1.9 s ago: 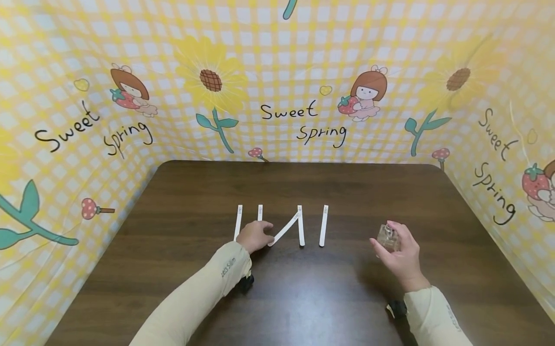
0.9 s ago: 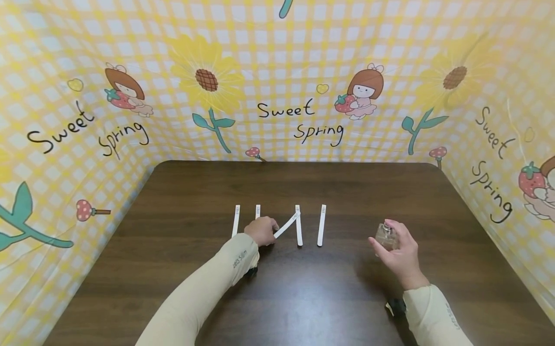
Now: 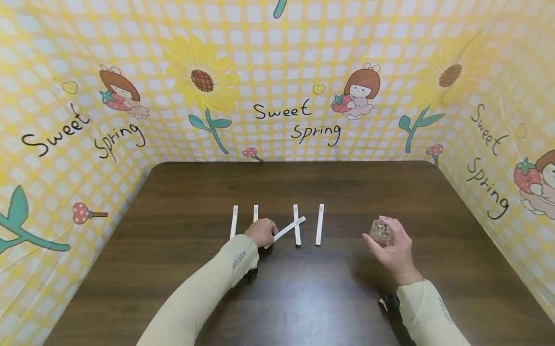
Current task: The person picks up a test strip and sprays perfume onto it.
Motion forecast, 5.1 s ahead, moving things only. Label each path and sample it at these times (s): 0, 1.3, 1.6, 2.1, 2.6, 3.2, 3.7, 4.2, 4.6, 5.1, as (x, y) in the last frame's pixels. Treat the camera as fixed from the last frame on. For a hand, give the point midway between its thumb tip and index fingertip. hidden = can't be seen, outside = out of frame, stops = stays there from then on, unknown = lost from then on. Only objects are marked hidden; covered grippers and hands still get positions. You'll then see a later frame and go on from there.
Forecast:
glass perfume bottle: (381, 233) (361, 221) (346, 218) (323, 212) (322, 205) (326, 208) (322, 208) (323, 208) (324, 207) (331, 203)
white paper test strip: (289, 228) (287, 220) (286, 227) (284, 228) (280, 229) (279, 224) (279, 228) (283, 228) (285, 228) (278, 219)
right hand: (363, 227) (340, 216) (326, 214) (306, 209) (306, 204) (310, 207) (307, 208) (307, 205) (308, 205) (315, 199)

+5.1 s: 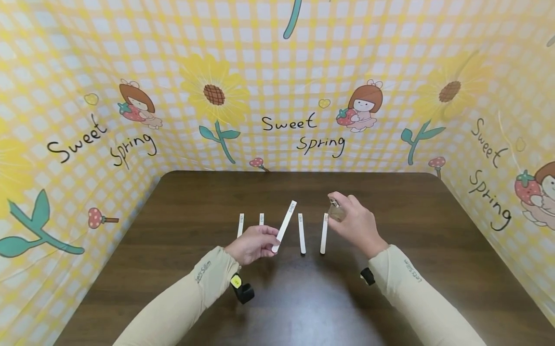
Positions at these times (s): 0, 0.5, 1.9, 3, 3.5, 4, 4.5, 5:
glass perfume bottle: (336, 210) (346, 212) (362, 234) (364, 236) (370, 243) (375, 241) stops
left hand: (272, 240) (270, 233) (274, 236) (254, 228) (247, 230) (252, 236) (252, 239) (251, 241)
right hand: (321, 206) (330, 206) (344, 227) (346, 230) (352, 237) stops

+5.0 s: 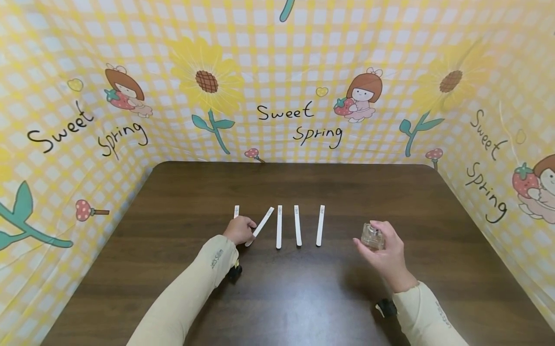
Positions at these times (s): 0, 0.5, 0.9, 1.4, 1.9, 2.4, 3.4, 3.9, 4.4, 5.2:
glass perfume bottle: (373, 236) (373, 237) (374, 237) (373, 236) (375, 237) (375, 237) (345, 225) (318, 219) (302, 214) (304, 211)
left hand: (246, 234) (245, 236) (245, 236) (246, 236) (245, 236) (248, 233) (249, 242) (250, 247) (251, 243) (255, 242)
right hand: (353, 230) (354, 231) (355, 231) (354, 231) (356, 231) (355, 231) (327, 220) (301, 216) (288, 212) (290, 209)

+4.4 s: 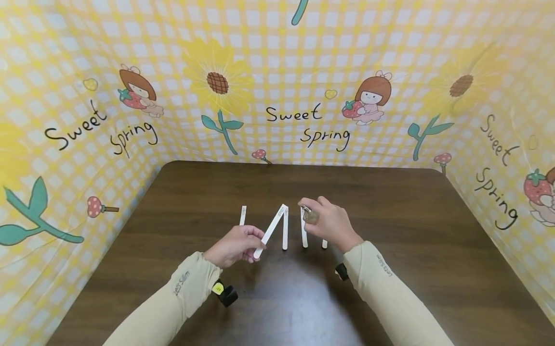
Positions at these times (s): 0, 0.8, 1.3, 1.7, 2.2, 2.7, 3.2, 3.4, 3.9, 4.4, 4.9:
glass perfume bottle: (310, 215) (312, 212) (310, 212) (312, 210) (309, 208) (309, 211) (312, 207) (314, 206) (323, 206) (339, 203) (364, 207)
white paper test strip: (271, 231) (277, 231) (278, 231) (277, 231) (278, 229) (279, 228) (277, 228) (276, 228) (267, 221) (261, 219) (261, 220)
left hand: (258, 242) (263, 242) (263, 242) (263, 241) (264, 240) (265, 240) (264, 239) (263, 239) (258, 232) (252, 228) (253, 228)
right hand: (296, 213) (298, 210) (296, 209) (298, 207) (296, 206) (295, 208) (298, 205) (300, 204) (308, 203) (324, 198) (347, 201)

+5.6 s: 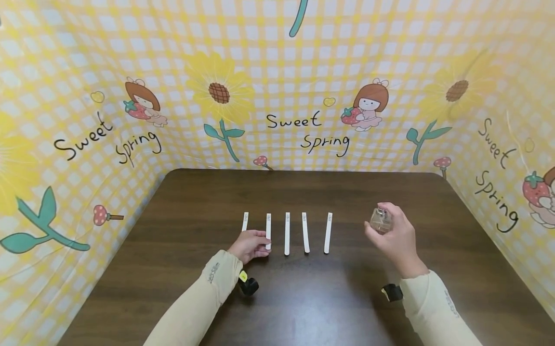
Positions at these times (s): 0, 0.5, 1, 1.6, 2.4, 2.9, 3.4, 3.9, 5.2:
glass perfume bottle: (381, 220) (391, 236) (395, 240) stops
left hand: (261, 238) (262, 240) (263, 240) (260, 240) (226, 230) (234, 238) (231, 241) (228, 241) (234, 232)
right hand: (363, 214) (373, 228) (377, 231) (376, 229) (379, 229) (380, 231) (378, 233) stops

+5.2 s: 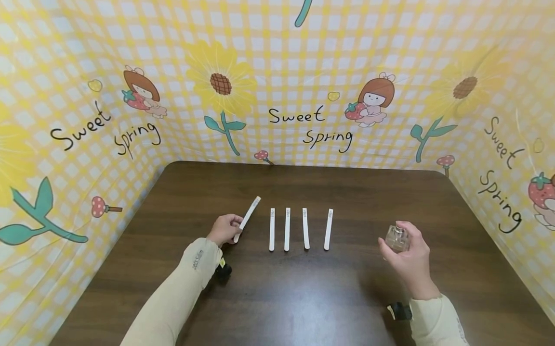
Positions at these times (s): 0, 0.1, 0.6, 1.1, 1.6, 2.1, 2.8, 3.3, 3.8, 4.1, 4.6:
glass perfume bottle: (397, 238) (397, 238) (391, 237) (377, 234) (372, 232) (361, 227) (339, 217) (327, 213) stops
white paper test strip: (247, 218) (245, 213) (251, 206) (265, 213) (269, 218) (276, 225) (286, 229) (295, 228) (299, 229) stops
left hand: (234, 227) (236, 222) (245, 216) (259, 224) (262, 228) (268, 234) (277, 238) (285, 238) (290, 239) stops
right hand: (377, 229) (377, 229) (373, 228) (357, 227) (352, 225) (341, 222) (321, 212) (311, 208) stops

